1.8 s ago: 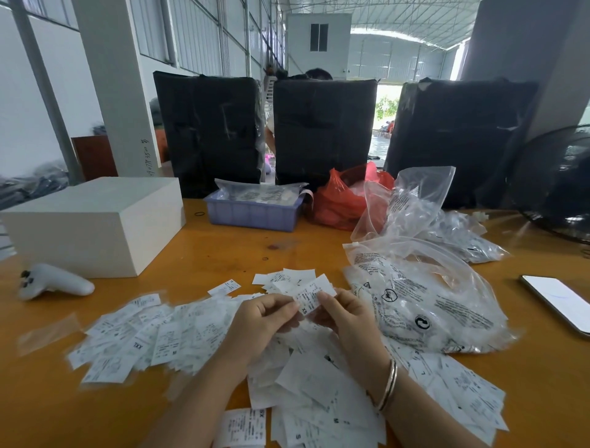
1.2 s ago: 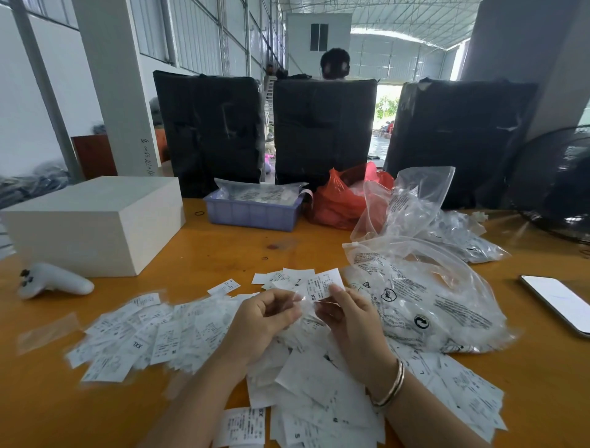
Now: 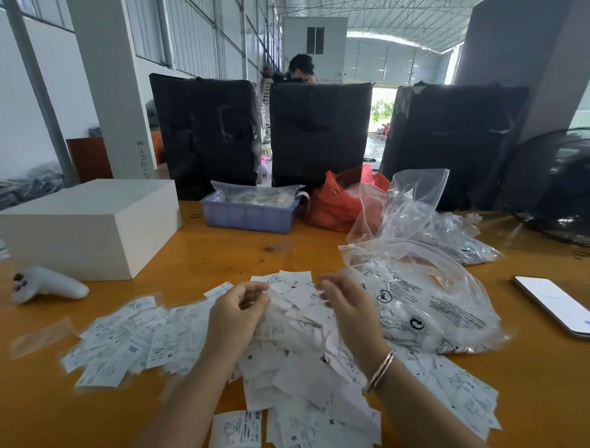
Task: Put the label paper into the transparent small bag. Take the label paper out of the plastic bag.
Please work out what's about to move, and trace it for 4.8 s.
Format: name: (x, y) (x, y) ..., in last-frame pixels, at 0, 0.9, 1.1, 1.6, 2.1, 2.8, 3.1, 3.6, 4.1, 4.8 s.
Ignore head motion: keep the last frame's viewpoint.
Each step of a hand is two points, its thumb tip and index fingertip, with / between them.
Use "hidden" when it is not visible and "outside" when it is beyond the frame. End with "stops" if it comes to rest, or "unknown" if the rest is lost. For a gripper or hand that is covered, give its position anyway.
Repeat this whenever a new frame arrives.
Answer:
small transparent bag: hidden hidden (403, 265) (287, 301) (278, 305) (295, 306) (296, 305) (299, 305) (301, 311) (299, 311)
white printed paper label: hidden hidden hidden hidden hidden (332, 290) (331, 303) (315, 304) (308, 311) (309, 316)
left hand: (268, 291)/(270, 285) (264, 311)/(271, 304) (277, 312)/(283, 305) (288, 289)/(285, 282) (270, 289)/(274, 291) (287, 298)/(295, 300) (285, 300)/(291, 298) (286, 306)/(295, 297) (291, 310)/(300, 306) (290, 301)/(298, 302)
right hand: (321, 284)/(315, 282) (391, 278)/(396, 296) (398, 253)/(394, 262) (295, 308)/(288, 286) (314, 315)/(315, 319) (336, 287)/(334, 291) (329, 299)/(329, 285) (320, 296)/(325, 274) (310, 306)/(308, 286) (314, 311)/(309, 281)

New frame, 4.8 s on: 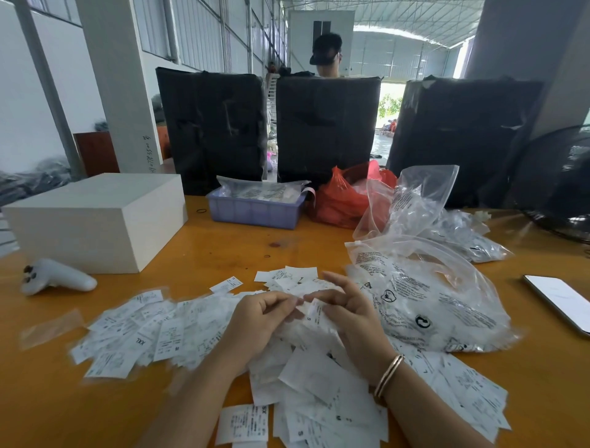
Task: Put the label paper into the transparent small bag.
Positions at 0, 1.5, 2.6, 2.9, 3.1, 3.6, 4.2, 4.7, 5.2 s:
white printed paper label: (316, 312) (322, 300) (324, 300) (318, 308) (318, 315) (316, 299) (321, 293) (312, 302) (310, 306)
left hand: (297, 296)/(305, 298) (299, 302)/(306, 304) (301, 303)/(307, 309) (301, 305)/(307, 306) (304, 311)/(307, 307) (297, 298)/(299, 301) (300, 307)/(299, 298) (297, 304)/(293, 295) (291, 293)/(290, 293)
right hand: (321, 307)/(316, 276) (328, 296)/(328, 268) (331, 295)/(329, 272) (320, 302)/(319, 275) (323, 315)/(311, 273) (320, 300)/(317, 298) (329, 293)/(328, 287) (321, 301)/(316, 297) (317, 305)/(312, 303)

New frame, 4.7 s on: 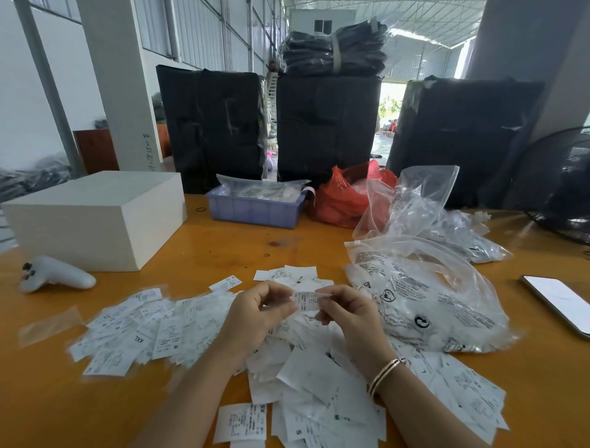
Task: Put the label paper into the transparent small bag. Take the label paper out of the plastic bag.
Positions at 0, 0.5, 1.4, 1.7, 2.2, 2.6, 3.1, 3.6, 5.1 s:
small transparent bag: (306, 301) (305, 304) (304, 295) (308, 294) (305, 310) (309, 318) (308, 310) (296, 310) hidden
white printed paper label: (311, 301) (309, 305) (313, 292) (318, 289) (309, 311) (311, 320) (310, 312) (298, 312) hidden
left hand: (297, 303)/(293, 294) (290, 292)/(289, 292) (290, 291)/(295, 296) (292, 292)/(296, 297) (296, 295)/(295, 300) (302, 307)/(298, 304) (302, 304)/(302, 301) (297, 292)/(297, 295) (306, 313)/(313, 309)
right hand: (320, 300)/(315, 297) (316, 304)/(311, 303) (323, 292)/(323, 285) (327, 289)/(327, 282) (315, 307)/(308, 306) (311, 308)/(304, 317) (311, 300)/(305, 297) (302, 307)/(297, 307) (408, 249)/(399, 260)

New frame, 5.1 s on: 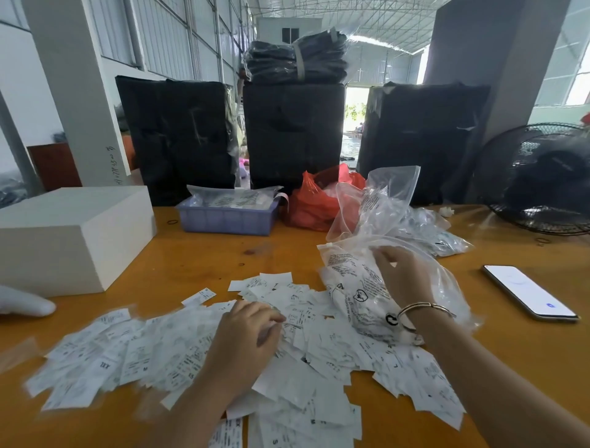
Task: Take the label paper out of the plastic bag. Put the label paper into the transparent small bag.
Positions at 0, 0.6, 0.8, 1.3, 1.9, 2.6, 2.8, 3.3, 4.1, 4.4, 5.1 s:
small transparent bag: (380, 258) (270, 311) (277, 303) (268, 307) (280, 308) (279, 308) (278, 309) (276, 308) (274, 303) stops
white printed paper label: hidden hidden hidden hidden (315, 284) (299, 295) (296, 296) (293, 308) (291, 307) (293, 304) (290, 308)
left hand: (280, 320)/(287, 315) (273, 319)/(276, 297) (267, 311)/(267, 306) (259, 301)/(266, 300) (271, 311)/(281, 298) (272, 310)/(283, 301) (273, 305)/(282, 306) (267, 304)/(274, 298) (267, 304)/(269, 293) (270, 305)/(271, 294) (266, 306)/(266, 292)
right hand: (375, 248)/(367, 260) (278, 318)/(270, 311) (298, 297)/(288, 294) (293, 314)/(283, 293) (308, 284)/(310, 301) (289, 300)/(291, 296) (290, 298)/(290, 299) (289, 305)/(291, 309) (288, 310)/(288, 316) stops

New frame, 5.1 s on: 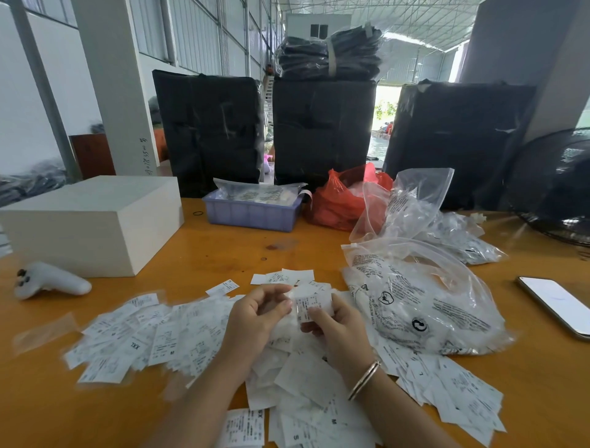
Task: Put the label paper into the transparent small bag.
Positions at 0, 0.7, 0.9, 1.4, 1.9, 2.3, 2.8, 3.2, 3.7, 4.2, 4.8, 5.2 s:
white printed paper label: (313, 306) (319, 300) (324, 296) (326, 294) (313, 305) (323, 296) (323, 291) (317, 295) (310, 308) (321, 294) (313, 303) (311, 305)
left hand: (290, 301)/(291, 288) (295, 306)/(298, 287) (295, 305)/(297, 284) (294, 303)/(296, 284) (293, 302)/(295, 285) (289, 296)/(290, 279) (286, 292)/(295, 286) (288, 295)/(296, 288) (290, 294)/(294, 284) (284, 290)/(292, 283) (284, 290)/(290, 278) (293, 297)/(294, 280)
right hand: (308, 308)/(313, 314) (313, 302)/(310, 301) (318, 299)/(313, 300) (320, 296)/(313, 297) (309, 306)/(301, 307) (318, 298)/(312, 298) (319, 293)/(313, 297) (313, 297)/(310, 308) (304, 309)/(309, 315) (316, 296)/(317, 297) (308, 305)/(307, 303) (307, 308)/(304, 304)

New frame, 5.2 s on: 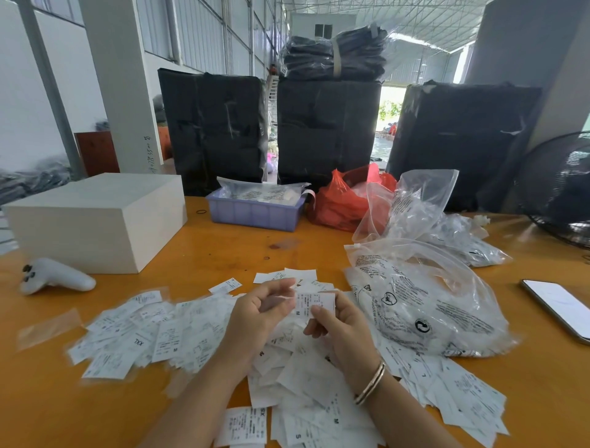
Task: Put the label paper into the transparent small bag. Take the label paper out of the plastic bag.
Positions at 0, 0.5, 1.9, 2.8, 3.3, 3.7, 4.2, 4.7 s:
small transparent bag: hidden hidden hidden hidden (367, 254) (299, 304) (286, 297) (287, 293)
left hand: (296, 296)/(298, 280) (300, 302)/(297, 280) (264, 306)/(265, 296) (304, 325)/(310, 323) (300, 309)/(307, 303) (304, 312)/(303, 294) (280, 298)/(280, 294) (284, 292)/(280, 278)
right hand: (309, 308)/(307, 304) (309, 313)/(302, 306) (407, 255)/(392, 248) (410, 270)/(413, 293) (369, 242)/(369, 255) (299, 301)/(299, 308) (321, 310)/(318, 295) (317, 306)/(315, 297)

